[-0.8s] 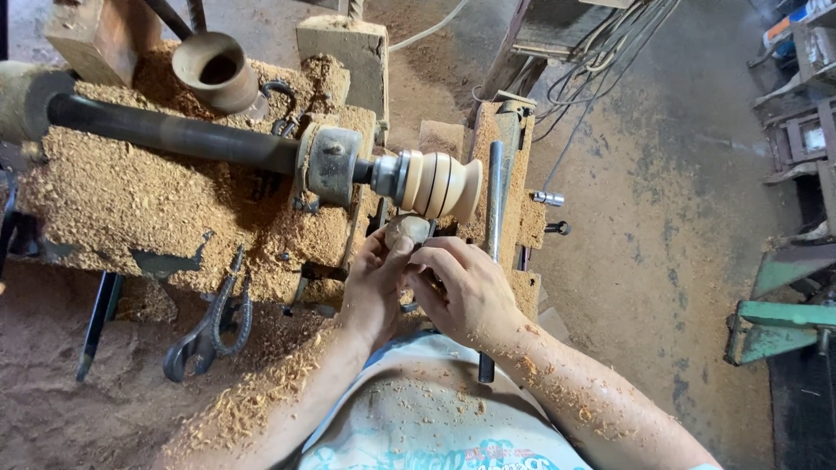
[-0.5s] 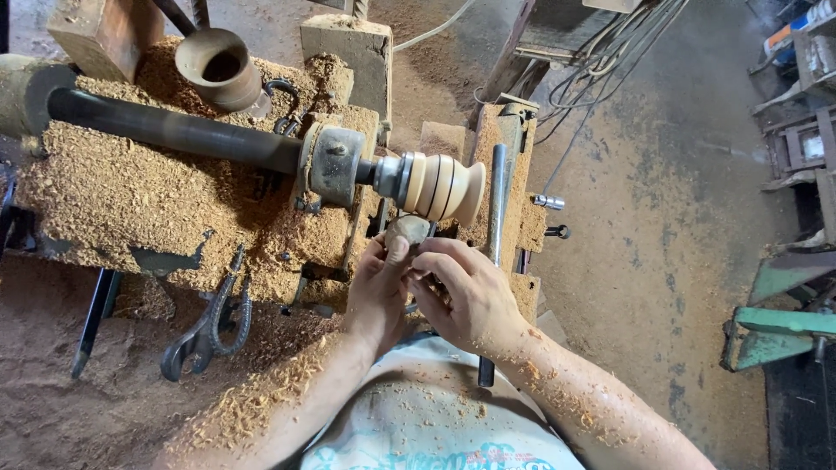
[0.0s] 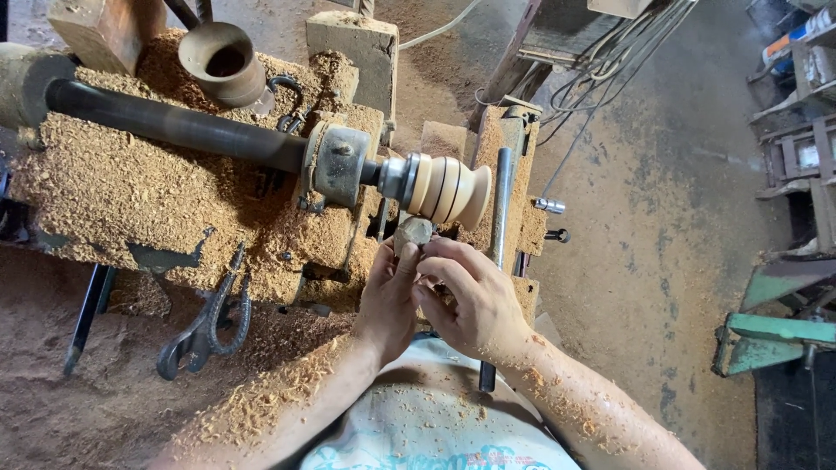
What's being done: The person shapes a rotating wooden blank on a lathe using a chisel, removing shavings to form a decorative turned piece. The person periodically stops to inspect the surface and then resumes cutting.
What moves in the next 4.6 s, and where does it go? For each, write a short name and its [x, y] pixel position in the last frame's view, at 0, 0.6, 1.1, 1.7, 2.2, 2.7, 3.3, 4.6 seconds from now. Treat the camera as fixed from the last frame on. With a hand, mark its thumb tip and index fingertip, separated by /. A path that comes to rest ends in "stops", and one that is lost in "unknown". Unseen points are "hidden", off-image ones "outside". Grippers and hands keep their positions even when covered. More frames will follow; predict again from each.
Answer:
rounded gray-brown polishing lump: [414, 235] [412, 235] [407, 235] [421, 249] [452, 248] [455, 241] stops
left hand: [402, 250]/[413, 245] [409, 238]/[426, 230] [403, 233]/[425, 241] [433, 250]/[441, 243] [460, 259]/[459, 247] [462, 257]/[466, 242] [470, 254]/[456, 241] [466, 253]/[463, 244]
right hand: [417, 285]/[413, 268] [419, 284]/[418, 273] [411, 285]/[412, 272] [432, 292]/[425, 286] [446, 314]/[450, 293] [446, 307]/[449, 289] stops

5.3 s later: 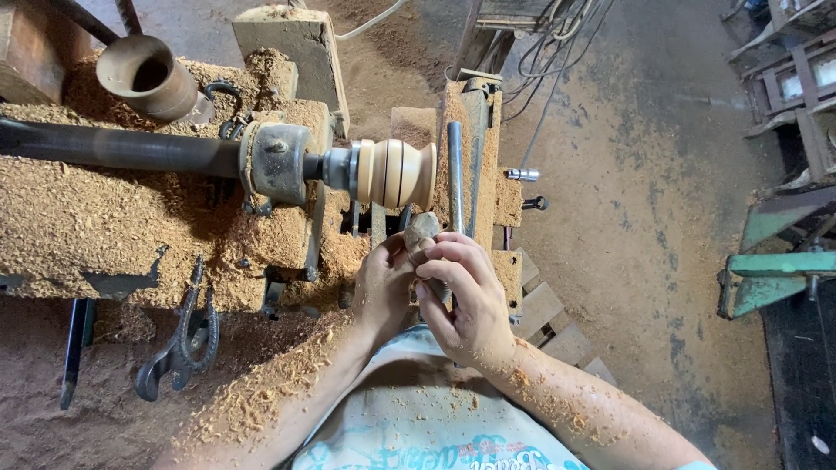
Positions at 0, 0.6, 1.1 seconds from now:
rounded gray-brown polishing lump: [422, 232] [453, 277] [535, 232]
left hand: [434, 241]/[419, 236] [476, 309]/[435, 246] [540, 302]/[513, 250]
right hand: [420, 281]/[420, 270] [462, 323]/[480, 269] [555, 243]/[535, 209]

